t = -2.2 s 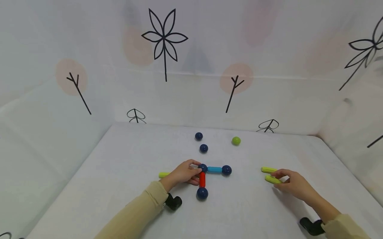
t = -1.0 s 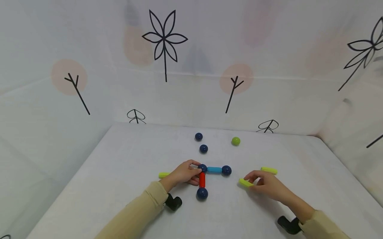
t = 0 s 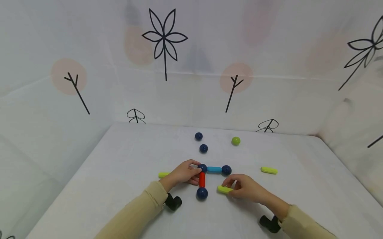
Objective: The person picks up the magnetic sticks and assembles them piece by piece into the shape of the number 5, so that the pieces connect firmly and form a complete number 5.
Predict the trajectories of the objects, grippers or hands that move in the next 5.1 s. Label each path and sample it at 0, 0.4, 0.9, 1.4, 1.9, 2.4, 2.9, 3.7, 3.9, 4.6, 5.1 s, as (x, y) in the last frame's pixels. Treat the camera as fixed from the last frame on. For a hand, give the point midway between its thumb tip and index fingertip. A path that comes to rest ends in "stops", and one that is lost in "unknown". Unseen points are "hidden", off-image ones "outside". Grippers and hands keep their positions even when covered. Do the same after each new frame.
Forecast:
lime green magnetic stick: (226, 190) (219, 193) stops
green magnetic ball: (236, 141) (236, 141) (236, 141) (236, 141) (236, 141) (236, 141) (236, 141) (236, 141) (236, 141) (239, 156) (238, 163)
right hand: (231, 192) (224, 195) (221, 196) (229, 186) (233, 174) (237, 168) (237, 160) (243, 143) (244, 144) (245, 158) (244, 165)

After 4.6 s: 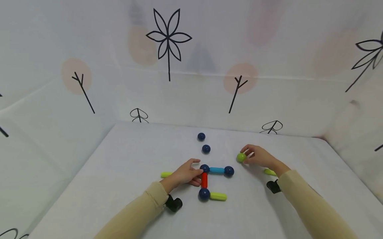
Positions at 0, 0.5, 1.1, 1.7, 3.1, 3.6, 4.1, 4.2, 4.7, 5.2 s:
green magnetic ball: (241, 157) (240, 164) (239, 175) (236, 186) (234, 192) stops
lime green magnetic stick: (271, 173) (271, 173) (271, 173) (271, 173) (271, 173) (271, 173) (272, 172) (272, 172) (270, 176) (266, 184)
left hand: (207, 167) (208, 173) (211, 190) (211, 194) (212, 190) stops
right hand: (247, 159) (247, 166) (245, 176) (242, 187) (249, 187) (263, 179) (274, 175) (275, 174) (276, 176) (269, 182)

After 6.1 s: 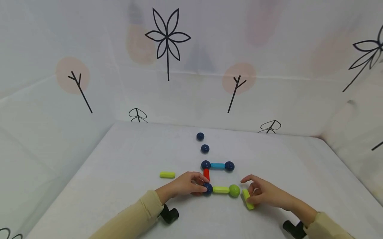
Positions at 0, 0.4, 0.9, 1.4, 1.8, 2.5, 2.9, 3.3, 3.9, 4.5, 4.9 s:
lime green magnetic stick: (248, 199) (241, 206) (238, 207) stops
dark blue magnetic ball: (205, 149) (205, 149) (205, 149) (205, 149) (205, 149) (205, 149) (205, 149) (204, 149) (204, 151) (214, 163) (217, 176)
left hand: (213, 188) (213, 188) (213, 188) (210, 175) (210, 161) (210, 148) (212, 147) (211, 149) (211, 151) (220, 164) (222, 176)
right hand: (249, 192) (242, 196) (239, 196) (239, 196) (239, 196) (238, 194) (238, 195) (238, 194) (238, 191) stops

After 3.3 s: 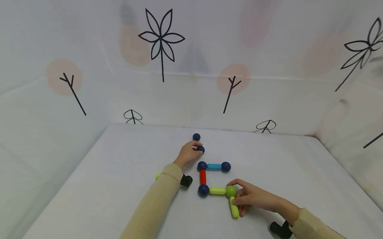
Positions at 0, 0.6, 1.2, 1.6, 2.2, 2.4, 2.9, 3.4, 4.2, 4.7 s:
dark blue magnetic ball: (200, 150) (200, 152) (210, 164) (213, 177) (224, 209) (228, 216) (232, 225) (234, 224) stops
left hand: (207, 150) (207, 152) (216, 165) (218, 177) (229, 207) (233, 215) (238, 223) (239, 220) (215, 200) (189, 185)

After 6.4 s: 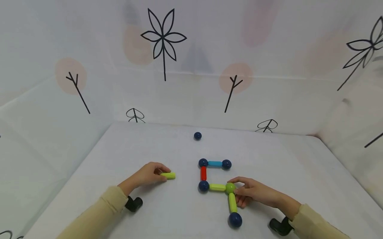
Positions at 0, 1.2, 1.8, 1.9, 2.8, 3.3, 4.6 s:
lime green magnetic stick: (168, 175) (193, 194) (206, 203) (208, 205) (220, 217) stops
left hand: (173, 178) (199, 197) (211, 206) (213, 207) (225, 218) (225, 218) (210, 191)

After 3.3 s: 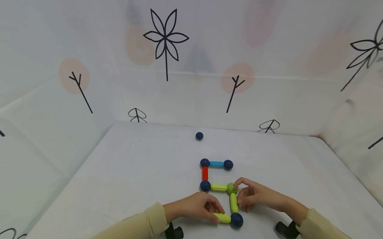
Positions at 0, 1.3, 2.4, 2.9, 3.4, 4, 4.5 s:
dark blue magnetic ball: (199, 136) (199, 136) (199, 136) (199, 136) (199, 136) (195, 144) (192, 156)
left hand: (227, 218) (212, 191) (200, 145) (204, 138) (207, 136) (205, 147) (201, 158)
right hand: (241, 196) (244, 216) (243, 215) (244, 216) (243, 215) (243, 217) (243, 218)

